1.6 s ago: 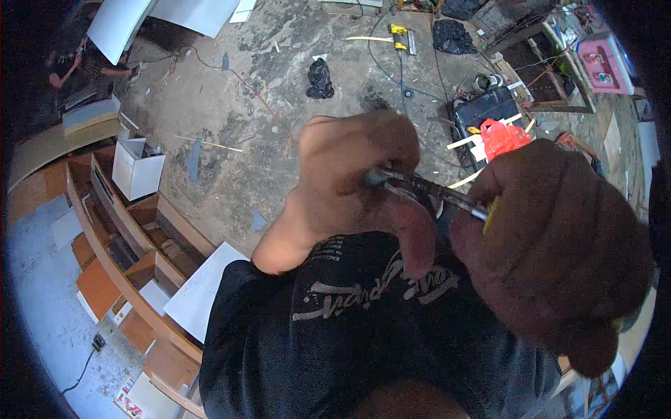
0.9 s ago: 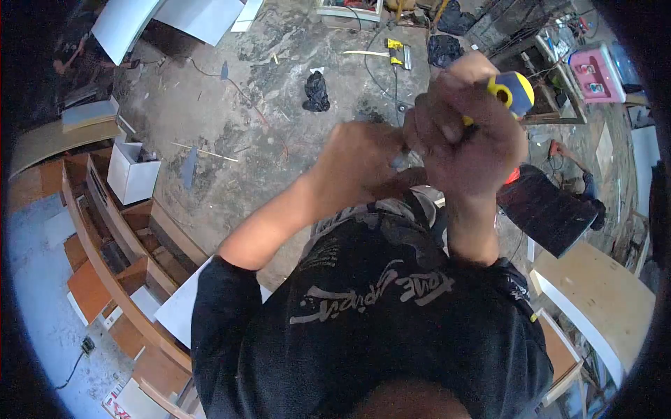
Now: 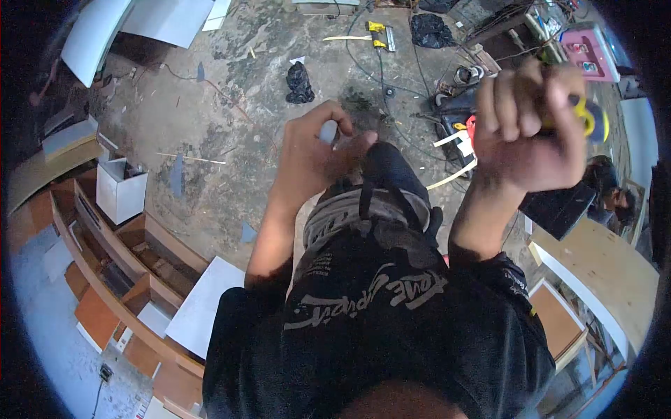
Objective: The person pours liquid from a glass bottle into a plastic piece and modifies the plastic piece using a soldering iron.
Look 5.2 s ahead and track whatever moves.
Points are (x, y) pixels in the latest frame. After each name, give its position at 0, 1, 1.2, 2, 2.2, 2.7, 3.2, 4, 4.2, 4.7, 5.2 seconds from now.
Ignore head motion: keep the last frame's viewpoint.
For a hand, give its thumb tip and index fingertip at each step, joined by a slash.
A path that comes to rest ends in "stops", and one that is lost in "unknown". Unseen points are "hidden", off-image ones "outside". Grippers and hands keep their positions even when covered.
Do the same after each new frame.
small white plastic bottle: (328, 132) (339, 96) (342, 100) (357, 77) (356, 77) (356, 57) (351, 53) hidden hidden hidden (350, 87)
yellow and black screwdriver: (575, 117) (372, 97) (361, 97) (388, 69) (386, 74) (383, 76) (377, 79) (367, 78) stops
metal screwdriver shaft: hidden hidden hidden (375, 75) (371, 78) (378, 68) (374, 66) hidden hidden hidden (353, 84)
left hand: (374, 137)/(349, 130) (343, 93)/(345, 97) (343, 93)/(346, 99) (357, 79)/(360, 77) (357, 80)/(359, 76) (358, 62)/(357, 55) (354, 58)/(352, 51) (359, 66)/(360, 63) (358, 80)/(357, 76) (351, 89)/(351, 88) (354, 89)/(354, 85)
right hand: (550, 85)/(545, 91) (364, 96)/(365, 100) (353, 95)/(355, 98) (392, 69)/(387, 65) (385, 75)/(390, 68) (377, 80)/(387, 77) (370, 83)/(380, 81) (358, 68)/(361, 68) (354, 76)/(359, 75) (360, 86)/(361, 84) (361, 80)/(361, 80)

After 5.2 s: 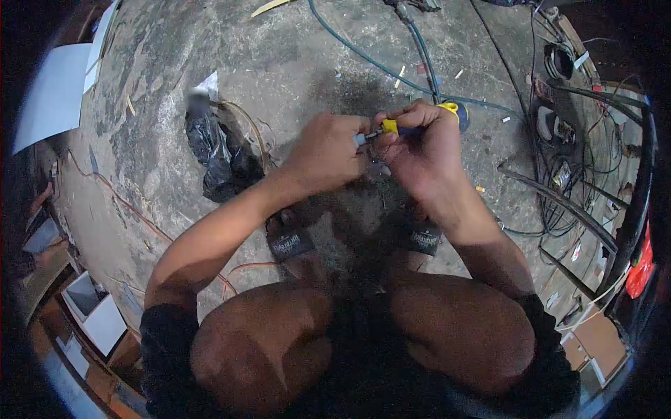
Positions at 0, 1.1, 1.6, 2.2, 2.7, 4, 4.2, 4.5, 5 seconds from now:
small white plastic bottle: (360, 139) (325, 167) (341, 149) (337, 156) (334, 145) (307, 132) (298, 141) (302, 153) (305, 151)
yellow and black screwdriver: (419, 119) (495, 106) (475, 110) (467, 113) (476, 111) (484, 100) (448, 120) (396, 103) (360, 87)
metal screwdriver shaft: (373, 134) (440, 106) (438, 123) (430, 128) (440, 126) (438, 114) (433, 133) (412, 134) (377, 124)
left hand: (376, 147)/(371, 129) (348, 169)/(346, 154) (398, 158)/(392, 122) (384, 146)/(382, 129) (379, 134)/(377, 121) (341, 124)/(341, 121) (329, 137)/(324, 136) (330, 150)/(325, 148) (331, 150)/(329, 144)
right hand: (404, 114)/(403, 109) (533, 133)/(539, 104) (537, 135)/(537, 110) (531, 135)/(534, 114) (536, 134)/(538, 110) (485, 90)/(480, 85) (442, 105)/(436, 104) (391, 109)/(390, 109) (515, 196)/(515, 184)

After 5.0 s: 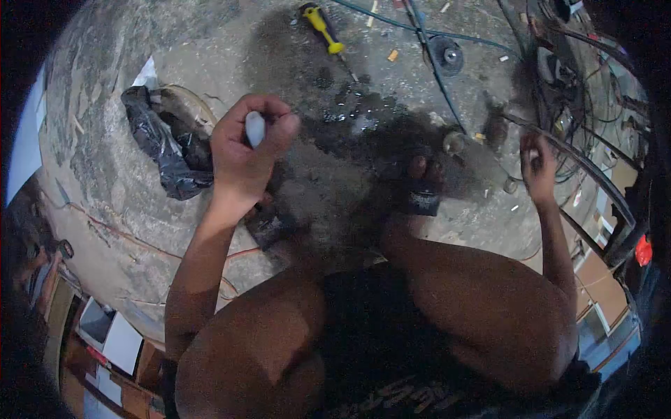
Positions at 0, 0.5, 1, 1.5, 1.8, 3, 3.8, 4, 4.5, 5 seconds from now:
small white plastic bottle: (255, 128) (292, 120) (293, 111) (303, 95) (302, 91) (298, 88) (300, 84) stops
clear glass bottle: (478, 161) (476, 152) (463, 66) (448, 23) (440, 14) (431, 3) outside outside outside outside
left hand: (290, 118)/(286, 111) (321, 143)/(319, 89) (302, 132)/(298, 64) (305, 121)/(274, 30) (318, 112)/outside (312, 112)/(273, 9) (315, 111)/outside (313, 109)/outside (313, 111)/outside (316, 110)/outside
right hand: (523, 146)/(523, 133) (458, 163)/(482, 138) (452, 80)/(481, 28) (447, 22)/outside (446, 14)/outside outside unknown

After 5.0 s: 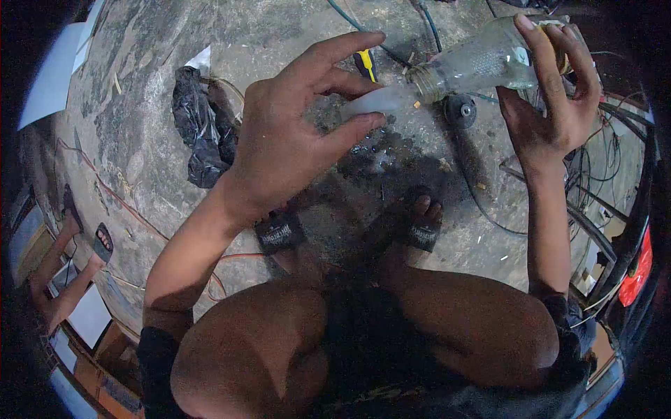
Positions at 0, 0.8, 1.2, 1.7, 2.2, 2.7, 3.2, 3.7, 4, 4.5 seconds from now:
small white plastic bottle: (377, 102) (379, 101) (378, 101) (374, 99) (321, 136) (314, 144) (306, 141) (297, 135) (298, 139) (315, 111)
clear glass bottle: (484, 59) (485, 62) (484, 64) (479, 67) (450, 117) (426, 126) (403, 126) (366, 161) (368, 158) (361, 163)
left hand: (377, 124)/(376, 39) (374, 127)/(372, 42) (372, 126)/(375, 40) (371, 122)/(365, 40) (325, 147)/(309, 107) (319, 152)/(303, 121) (311, 146)/(296, 122) (304, 139)/(286, 116) (301, 141)/(284, 119) (317, 123)/(289, 78)
right hand: (511, 65)/(518, 17) (519, 72)/(523, 19) (520, 74)/(526, 22) (509, 80)/(522, 27) (429, 137)/(453, 109) (412, 139)/(436, 108) (392, 144)/(411, 107) (371, 185)/(367, 144) (369, 188)/(371, 141) (374, 90)/(359, 59)

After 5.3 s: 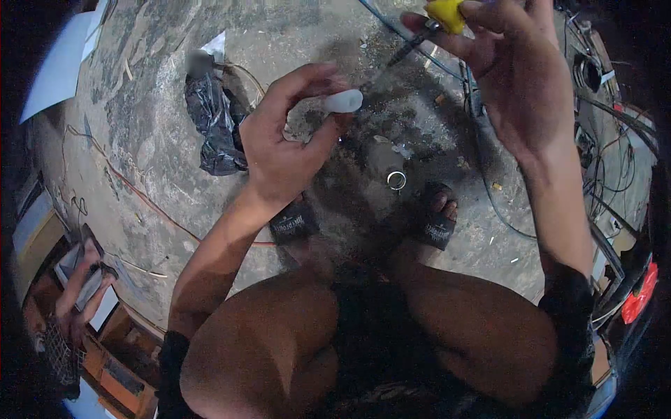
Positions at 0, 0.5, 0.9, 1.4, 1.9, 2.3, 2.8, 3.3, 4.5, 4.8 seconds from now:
small white plastic bottle: (343, 102) (333, 98) (336, 95) (355, 126) (368, 104) (379, 85) (394, 61) hidden (373, 102) (352, 109)
yellow and black screwdriver: (461, 13) (482, 22) (482, 30) (404, 96) (442, 92) (447, 73) (486, 59) (433, 61) (528, 67) (544, 67)
metal screwdriver shaft: (398, 56) (384, 77) (386, 75) hidden hidden hidden hidden hidden (461, 117) (377, 84)
left hand: (345, 111)/(323, 62) (332, 110)/(323, 66) (324, 105)/(331, 69) (388, 137)/(378, 113) (430, 132)/(404, 109) (412, 113)/(404, 72) (409, 75)/(393, 63) (432, 83)/(421, 59) (400, 120)/(384, 113) (382, 119)/(366, 116)
right hand: (460, 12)/outside (467, 22)/outside (435, 40)/outside (384, 106)/(403, 67) (465, 5)/(463, 49) (396, 34)/(399, 43) (519, 3)/(510, 38) (374, 44)/(390, 43) unknown

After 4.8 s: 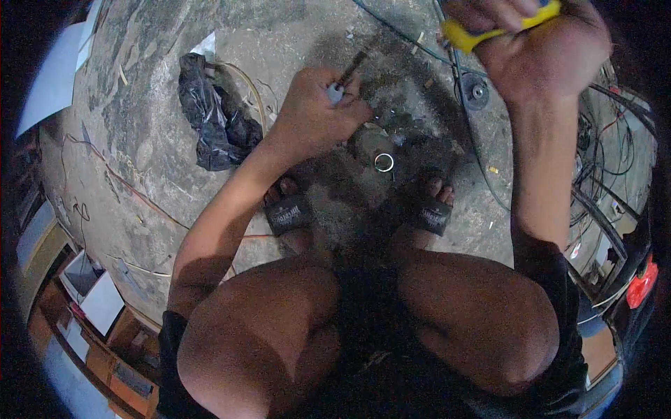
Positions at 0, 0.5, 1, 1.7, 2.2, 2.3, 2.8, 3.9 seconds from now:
small white plastic bottle: (334, 94) (339, 94) (339, 93) (339, 88) (338, 96) (340, 94) (288, 97) (237, 90)
yellow and black screwdriver: (501, 23) (404, 78) (417, 76) (452, 59) (457, 63) (456, 64) (542, 46) (521, 53)
metal screwdriver shaft: (353, 67) (364, 66) (356, 81) (376, 59) (382, 61) (385, 57) outside (457, 8)
ragged white plastic scrap: hidden hidden hidden hidden hidden hidden (429, 14) (366, 20)
left hand: (364, 102)/(348, 101) (378, 100)/(375, 75) (346, 100)/(339, 65) (367, 126)/(369, 100) (363, 117)/(357, 101) (360, 101)/(348, 93) (320, 83)/(299, 82) (345, 77)/(292, 11)

